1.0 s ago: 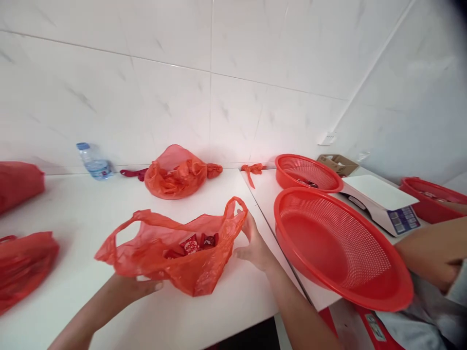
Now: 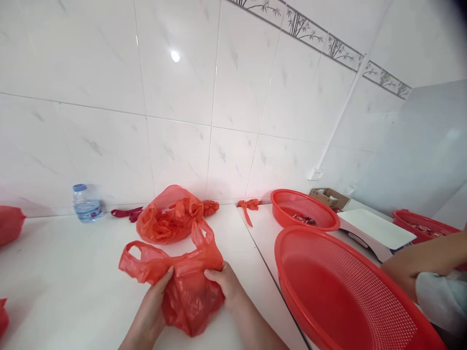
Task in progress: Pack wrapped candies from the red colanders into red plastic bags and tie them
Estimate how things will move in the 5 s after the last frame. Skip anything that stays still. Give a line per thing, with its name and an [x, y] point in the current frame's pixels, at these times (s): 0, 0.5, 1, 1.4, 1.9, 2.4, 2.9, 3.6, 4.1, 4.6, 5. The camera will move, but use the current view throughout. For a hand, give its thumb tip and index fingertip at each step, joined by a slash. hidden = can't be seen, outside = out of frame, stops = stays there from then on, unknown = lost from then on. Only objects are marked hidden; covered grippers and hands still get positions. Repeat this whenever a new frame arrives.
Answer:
red plastic bag: [186, 287] [194, 300] [193, 307] [186, 310] [190, 329] [189, 327] [188, 327] [191, 324] [200, 321] [211, 303] [211, 300]
left hand: [179, 269]/[183, 262] [182, 274]/[186, 270] [172, 282]/[171, 285] [167, 274]/[169, 283] [192, 288]/[190, 295] [182, 274]/[192, 272] [181, 279]/[182, 272] [182, 295]/[190, 289] [183, 303]/[201, 294] [193, 316]/[208, 298] outside/[199, 284]
right hand: [203, 277]/[200, 267] [216, 267]/[206, 267] [215, 258]/[209, 263] [223, 251]/[213, 278] [187, 285]/[183, 285] [197, 276]/[184, 280] [188, 299]/[186, 276] [198, 290]/[188, 271] [203, 282]/[194, 269] [225, 256]/[231, 249] [211, 263]/[211, 261]

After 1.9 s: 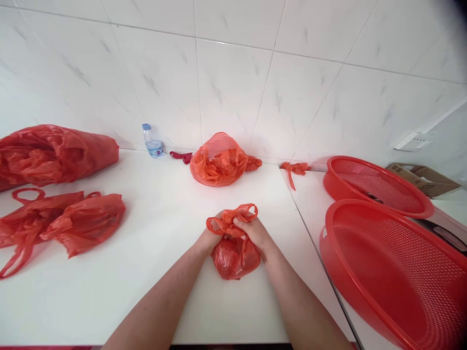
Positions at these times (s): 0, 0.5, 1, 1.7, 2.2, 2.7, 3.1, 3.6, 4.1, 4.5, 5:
red plastic bag: [235, 249] [234, 247] [232, 247] [235, 246] [241, 246] [252, 238] [251, 236] [121, 228] [47, 235] stops
left hand: [236, 222]/[235, 227] [229, 210]/[236, 210] [228, 213]/[227, 208] [227, 225]/[235, 222] [228, 230]/[244, 229] [239, 241]/[254, 234] [256, 270]/[245, 221] [113, 232]/[110, 219] [57, 232]/[9, 227] [176, 201]/[172, 186] [203, 180]/[189, 168]
right hand: [234, 219]/[229, 218] [244, 214]/[230, 215] [233, 229]/[230, 212] [241, 226]/[233, 209] [245, 221]/[238, 209] [266, 206]/[272, 203] [253, 208]/[251, 207] [242, 213]/[240, 211] [233, 215]/[231, 216] [220, 203]/[223, 188] [210, 183]/[210, 168]

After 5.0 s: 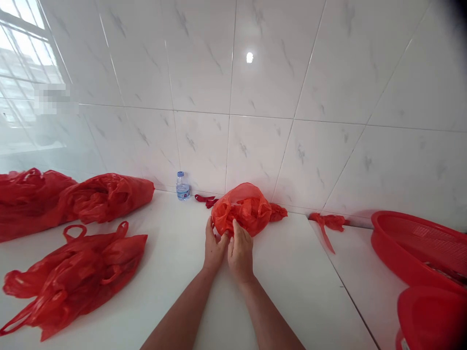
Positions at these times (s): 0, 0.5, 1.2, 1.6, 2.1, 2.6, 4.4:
red plastic bag: hidden [241, 228] [255, 229] [284, 295] [261, 288] [246, 260] [249, 287]
left hand: [226, 231]/[212, 216] [226, 230]/[208, 215] [240, 231]/[232, 215] [233, 227]/[222, 212] [258, 292]/[254, 265] [218, 270]/[219, 261] [216, 285]/[214, 248]
right hand: [233, 237]/[234, 219] [252, 230]/[250, 230] [279, 232]/[281, 239] [306, 255]/[304, 265] [287, 265]/[274, 246] [277, 268]/[274, 264] [290, 261]/[284, 263]

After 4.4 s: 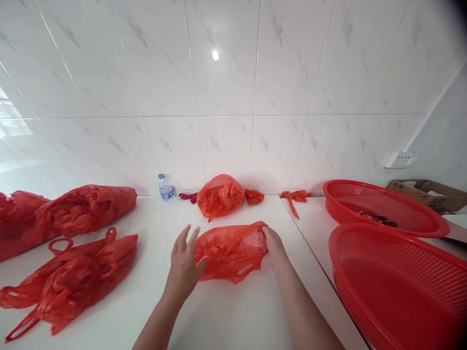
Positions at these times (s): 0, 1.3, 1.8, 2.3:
red plastic bag: [230, 252] [230, 277] [228, 281] [234, 281]
right hand: [259, 226]/[256, 230] [250, 271]/[241, 272] [252, 278]/[244, 276] [248, 272]/[238, 267]

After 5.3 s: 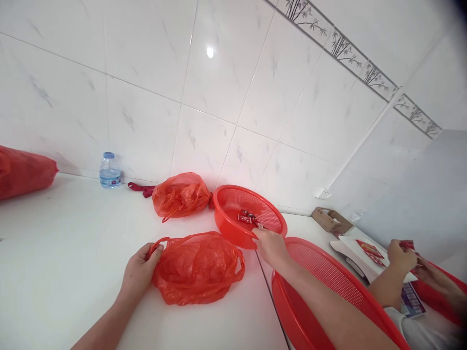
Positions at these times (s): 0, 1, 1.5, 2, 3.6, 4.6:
red plastic bag: [197, 268] [185, 276] [188, 278] [191, 279] [196, 263] [194, 259]
red plastic colander: [328, 301] [341, 307] [327, 259] [310, 226] [302, 227] [302, 227]
left hand: [166, 245]/[161, 258] [153, 249]/[153, 251] [155, 247]/[154, 253] [154, 246]/[154, 257] [148, 251]/[157, 257] [166, 254]/[159, 233]
right hand: [256, 238]/[255, 242] outside/[326, 341] [335, 287]/[323, 280] [305, 230]/[314, 222] unknown

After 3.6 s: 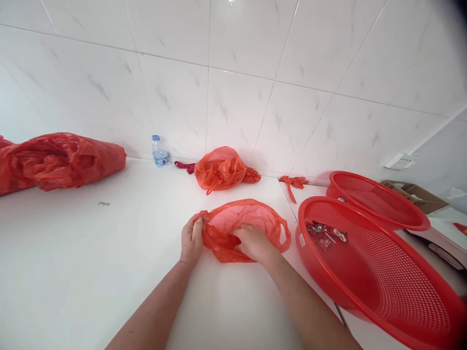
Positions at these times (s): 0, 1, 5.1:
handful of wrapped candies: [325, 234] [325, 234] [243, 233]
left hand: [199, 217]/[207, 223] [214, 220]/[205, 203] [215, 222]/[208, 205]

